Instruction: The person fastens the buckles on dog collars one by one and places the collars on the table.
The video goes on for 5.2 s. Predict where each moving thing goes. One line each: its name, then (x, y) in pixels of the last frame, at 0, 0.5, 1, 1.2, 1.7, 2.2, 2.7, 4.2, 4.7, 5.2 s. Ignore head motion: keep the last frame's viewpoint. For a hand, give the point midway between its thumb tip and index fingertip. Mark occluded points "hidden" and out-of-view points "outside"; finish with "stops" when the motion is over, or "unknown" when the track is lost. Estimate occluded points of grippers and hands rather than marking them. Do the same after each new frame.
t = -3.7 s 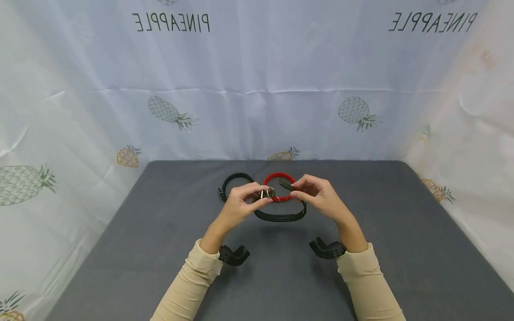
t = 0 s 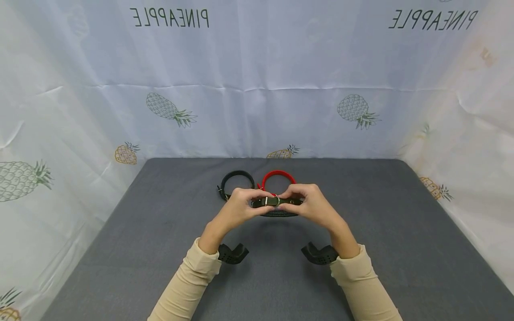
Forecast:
left hand: (273, 207) (271, 200) (273, 201) (273, 200) (271, 198) (270, 197) (271, 199) (261, 194) (250, 186) (251, 184)
right hand: (278, 208) (270, 203) (269, 201) (273, 197) (276, 194) (274, 196) (272, 199) (273, 197) (277, 195) (278, 192)

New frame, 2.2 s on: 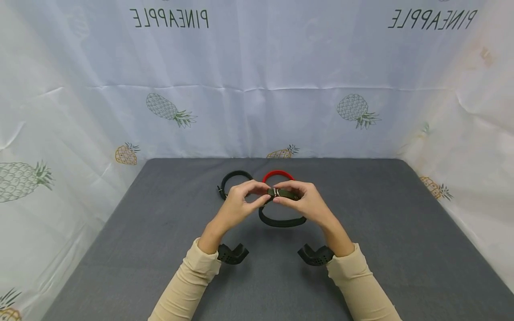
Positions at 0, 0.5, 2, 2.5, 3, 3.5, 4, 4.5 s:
left hand: (270, 197) (271, 199) (260, 194) (250, 186) (251, 184) (258, 187) (272, 194) (273, 198)

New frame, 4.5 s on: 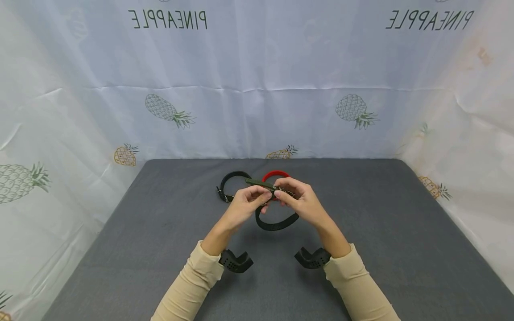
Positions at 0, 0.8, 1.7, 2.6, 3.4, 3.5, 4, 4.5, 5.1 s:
right hand: (274, 192) (273, 193) (272, 196) (275, 192) (280, 187) (280, 187) (280, 190) (281, 192) (284, 197)

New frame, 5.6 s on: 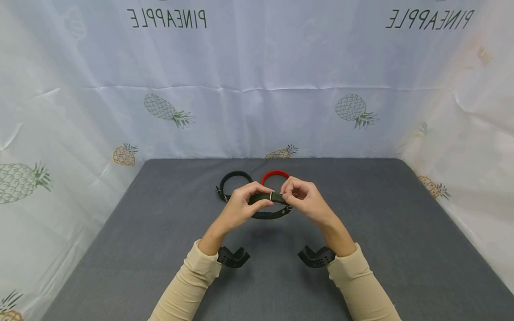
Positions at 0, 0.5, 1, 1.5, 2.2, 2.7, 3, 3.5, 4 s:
dark green dog collar: (270, 205) (271, 207) (269, 207) (269, 206) (269, 199) (270, 199) (279, 196) (300, 184) (312, 178)
left hand: (273, 202) (274, 202) (272, 200) (272, 198) (262, 189) (260, 188) (254, 185) (250, 185) (248, 184)
right hand: (287, 201) (279, 195) (279, 199) (280, 198) (287, 194) (286, 191) (291, 190) (309, 183) (320, 184)

